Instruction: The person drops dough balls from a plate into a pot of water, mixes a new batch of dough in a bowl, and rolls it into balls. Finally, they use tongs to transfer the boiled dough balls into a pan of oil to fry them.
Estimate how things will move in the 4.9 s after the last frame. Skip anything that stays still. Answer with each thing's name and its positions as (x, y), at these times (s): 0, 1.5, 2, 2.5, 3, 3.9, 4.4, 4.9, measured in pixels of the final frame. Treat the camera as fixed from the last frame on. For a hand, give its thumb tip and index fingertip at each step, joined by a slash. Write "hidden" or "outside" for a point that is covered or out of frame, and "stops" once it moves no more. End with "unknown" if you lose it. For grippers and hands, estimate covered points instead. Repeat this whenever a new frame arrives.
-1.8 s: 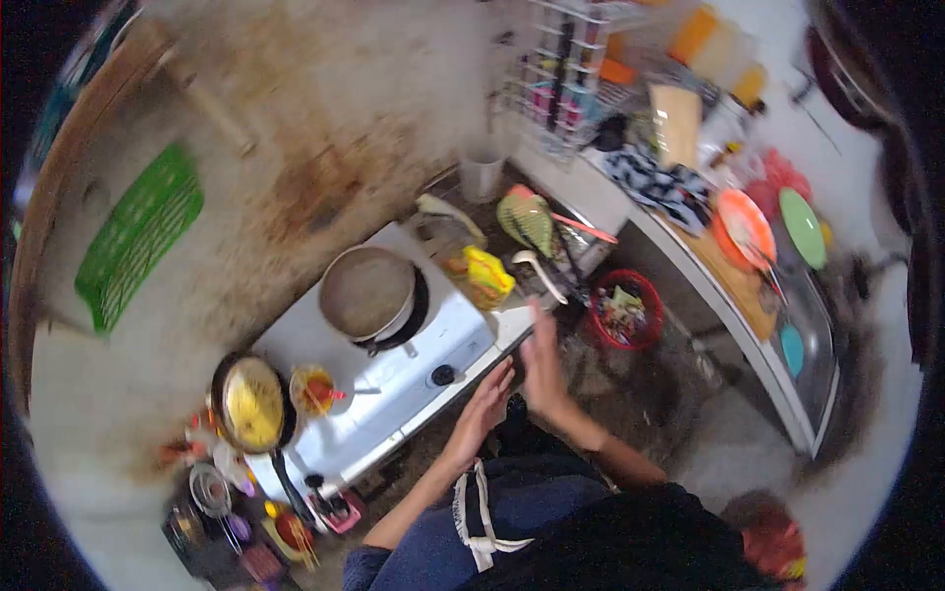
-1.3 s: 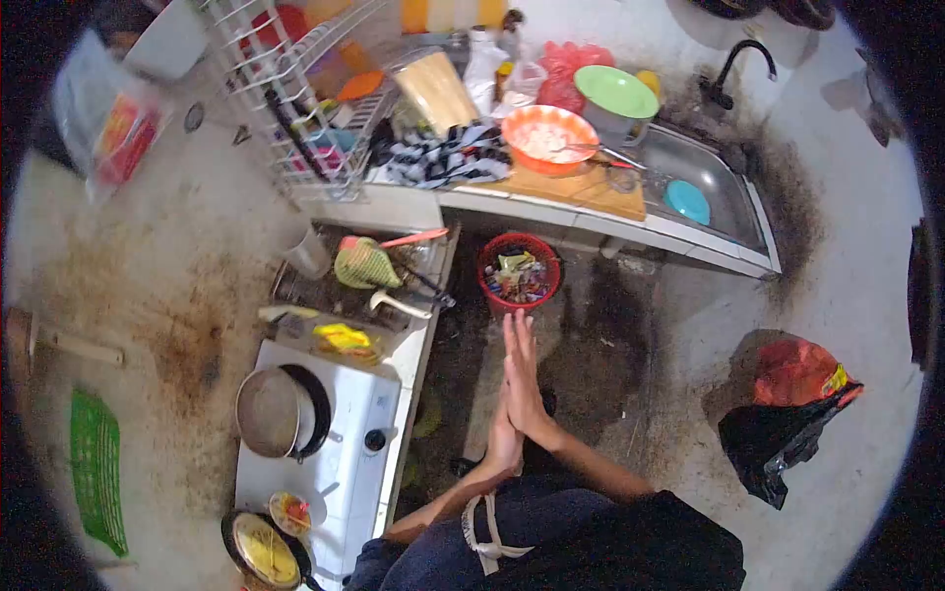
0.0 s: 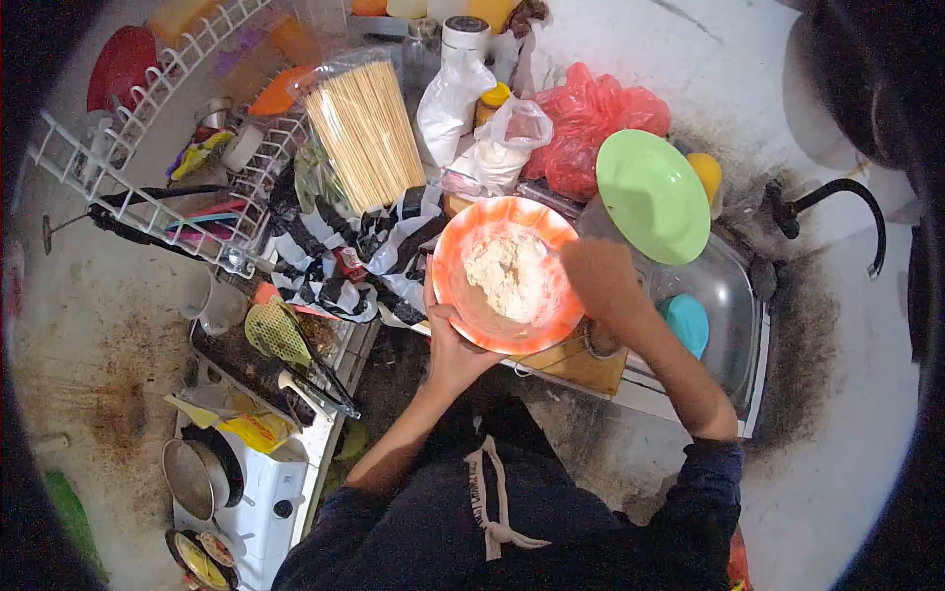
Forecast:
metal spoon: (552, 260) (521, 268) (527, 281) (529, 258) (570, 248) (550, 258) (533, 268) (559, 294)
soft mass of dough: (505, 275) (503, 277) (510, 272) (512, 270) (525, 279) (515, 275) stops
left hand: (518, 336)/(466, 302) (505, 328)/(467, 289) (506, 327)/(472, 286) (512, 333)/(472, 285) (504, 338)/(472, 304) (508, 333)/(466, 276) (510, 333)/(473, 286) (510, 332)/(479, 312)
right hand: (569, 271)/(575, 272) (544, 277)/(533, 266) (548, 285)/(536, 274) (557, 276)/(546, 258) (609, 271)/(590, 250) (590, 287)/(568, 256) (570, 276)/(549, 259) (580, 291)/(573, 290)

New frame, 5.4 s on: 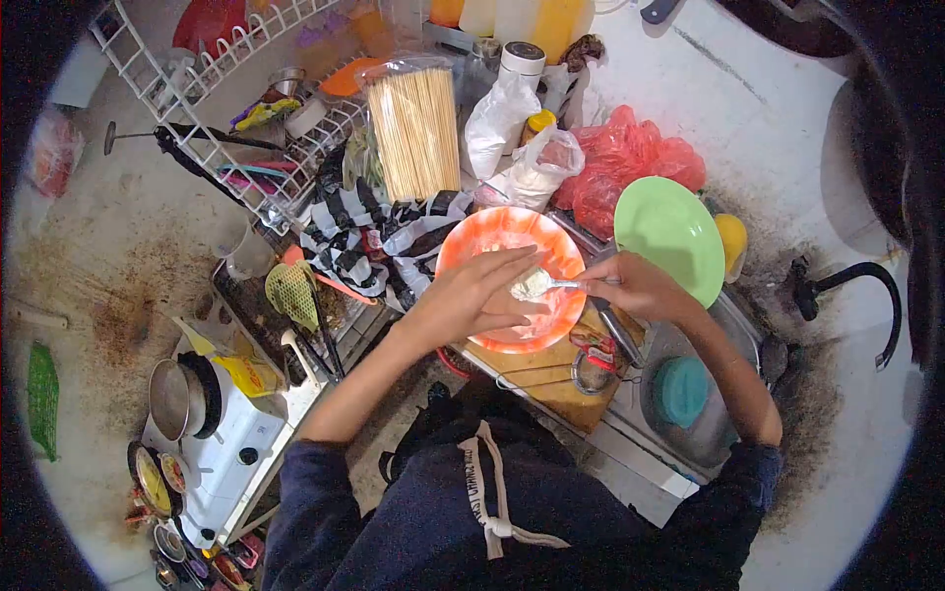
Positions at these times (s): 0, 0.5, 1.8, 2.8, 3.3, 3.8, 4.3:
small dough ball: hidden hidden (494, 245) (507, 269) (497, 282) hidden hidden
left hand: (525, 317)/(538, 247) (521, 300)/(537, 280) (494, 261)/(501, 239) (476, 218)/(527, 214) (487, 245)/(521, 231) (491, 269)/(517, 238) (493, 252)/(516, 228)
right hand: (585, 289)/(576, 283) (588, 295)/(577, 296) (607, 320)/(590, 308) (523, 289)/(520, 263) (523, 302)/(520, 285) (476, 287)/(496, 225) (494, 286)/(502, 223)

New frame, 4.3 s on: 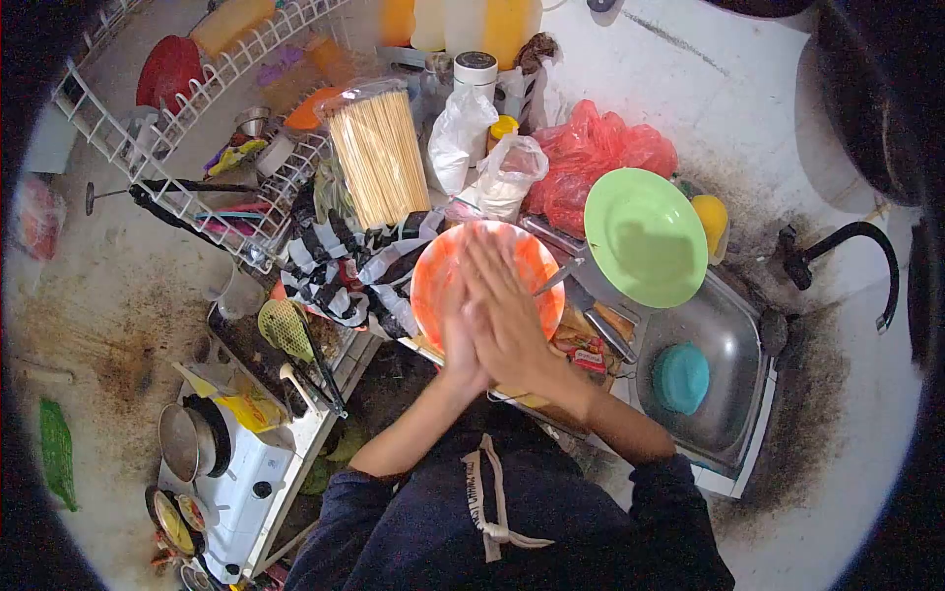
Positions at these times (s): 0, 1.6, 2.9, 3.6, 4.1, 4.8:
small dough ball: hidden hidden (432, 299) (421, 295) (441, 290) (483, 284)
left hand: (455, 273)/(479, 244) (490, 277)/(469, 257) (382, 248)/(420, 217) (375, 253)/(413, 212) (406, 247)/(436, 211) (460, 243)/(489, 225)
right hand: (458, 308)/(461, 243) (464, 344)/(459, 263) (497, 200)/(495, 178) (502, 180)/(505, 178) (507, 169)/(508, 161) (495, 261)/(481, 247)

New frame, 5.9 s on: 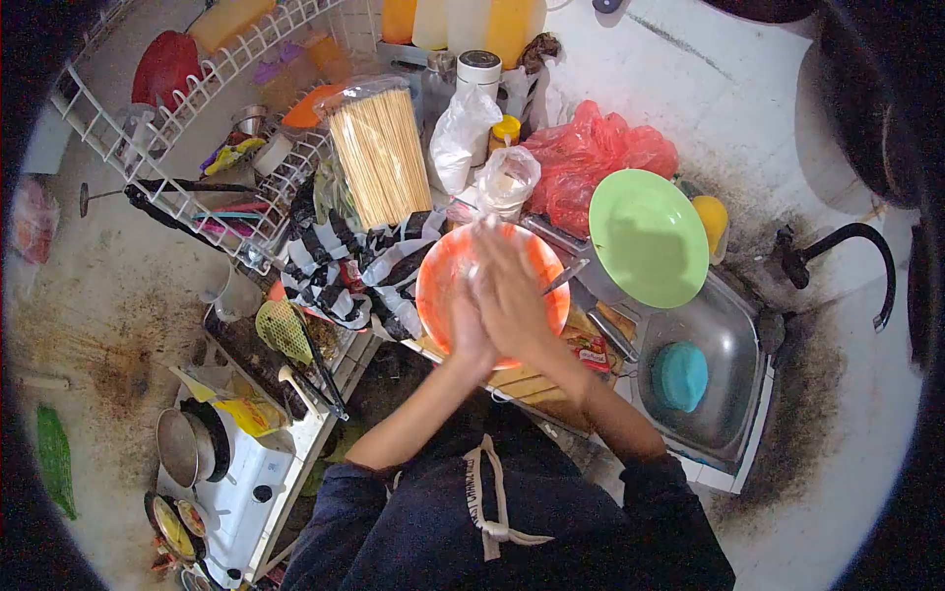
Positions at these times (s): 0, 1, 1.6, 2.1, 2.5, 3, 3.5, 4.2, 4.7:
small dough ball: hidden (497, 292) hidden hidden hidden (492, 317) (498, 302) (502, 312) hidden
left hand: (473, 269)/(498, 243) (463, 254)/(502, 234) (446, 243)/(479, 211) (491, 268)/(523, 243) (496, 276)/(513, 262) (453, 244)/(483, 212) (464, 256)/(490, 229) (481, 265)/(504, 247) (476, 282)/(490, 254)
right hand: (476, 271)/(477, 231) (491, 267)/(486, 209) (483, 304)/(474, 229) (475, 292)/(474, 217) (487, 281)/(482, 213) (508, 293)/(486, 222) (492, 283)/(491, 215) (473, 304)/(477, 223) (458, 337)/(460, 245)

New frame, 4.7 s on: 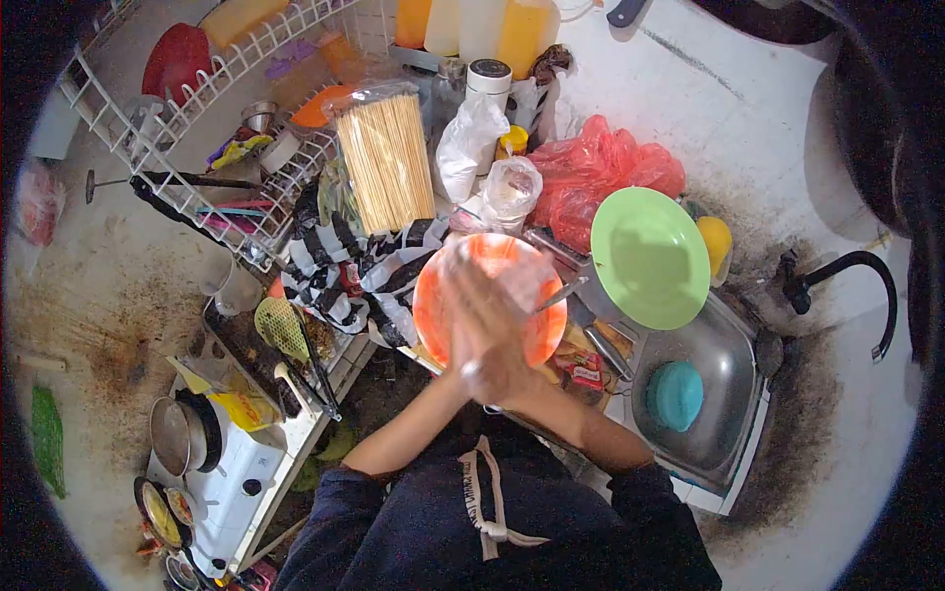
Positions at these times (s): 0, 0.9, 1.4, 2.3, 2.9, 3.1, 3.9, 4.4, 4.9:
left hand: (473, 295)/(489, 269) (486, 272)/(511, 256) (427, 243)/(467, 213) (414, 246)/(443, 230) (415, 247)/(443, 229) (418, 246)/(444, 228) (482, 277)/(516, 240) (497, 283)/(520, 267) (430, 376)/(414, 288)
right hand: (450, 352)/(458, 259) (485, 289)/(485, 221) (491, 325)/(495, 295) (489, 337)/(476, 296) (490, 326)/(492, 301) (495, 328)/(494, 306) (461, 317)/(468, 245) (478, 286)/(491, 222) (451, 366)/(460, 257)

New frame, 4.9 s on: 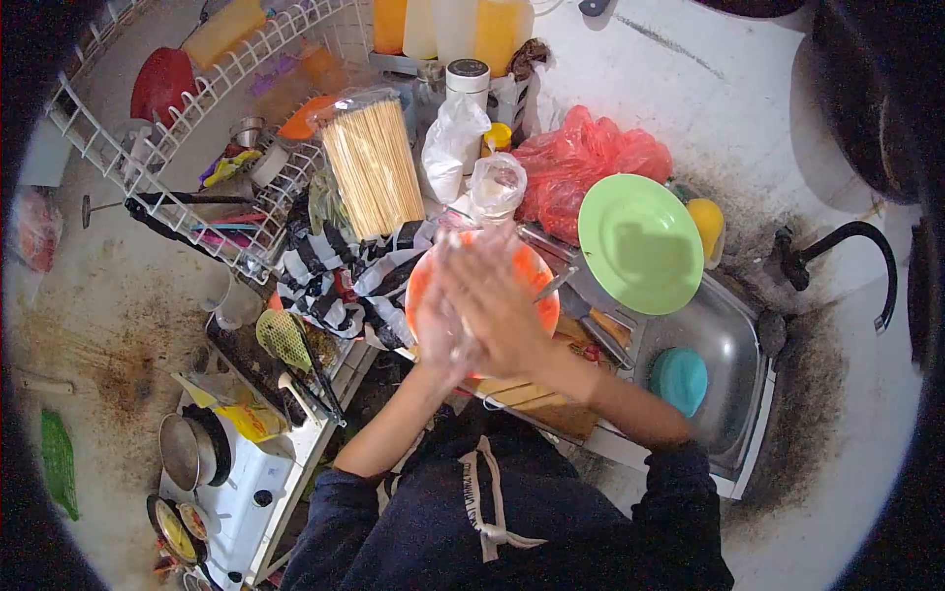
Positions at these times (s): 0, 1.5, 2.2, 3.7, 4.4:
right hand: (441, 362)/(443, 254) (565, 323)/(527, 216) (475, 316)/(505, 249) (472, 329)/(461, 248) (500, 321)/(495, 234)

